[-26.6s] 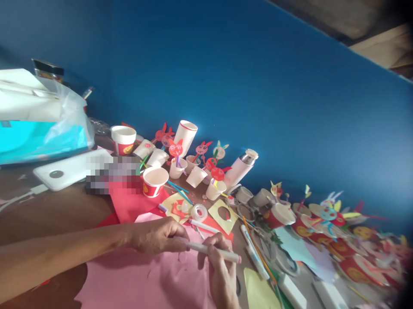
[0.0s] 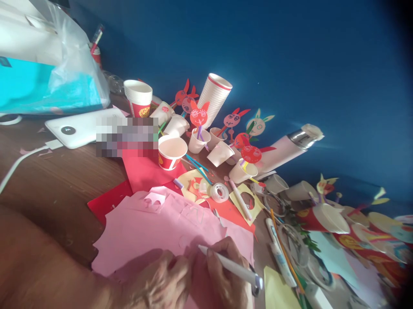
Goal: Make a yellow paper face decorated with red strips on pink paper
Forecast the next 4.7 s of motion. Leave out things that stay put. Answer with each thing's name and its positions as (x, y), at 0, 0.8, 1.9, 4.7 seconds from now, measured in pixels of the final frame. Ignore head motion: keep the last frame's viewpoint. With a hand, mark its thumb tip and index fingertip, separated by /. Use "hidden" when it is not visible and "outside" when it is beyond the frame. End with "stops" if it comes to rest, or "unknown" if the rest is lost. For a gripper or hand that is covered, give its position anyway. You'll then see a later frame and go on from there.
right hand: (217, 243)/(208, 254) (210, 248)/(207, 262) (210, 247)/(208, 261) (213, 247)/(213, 261)

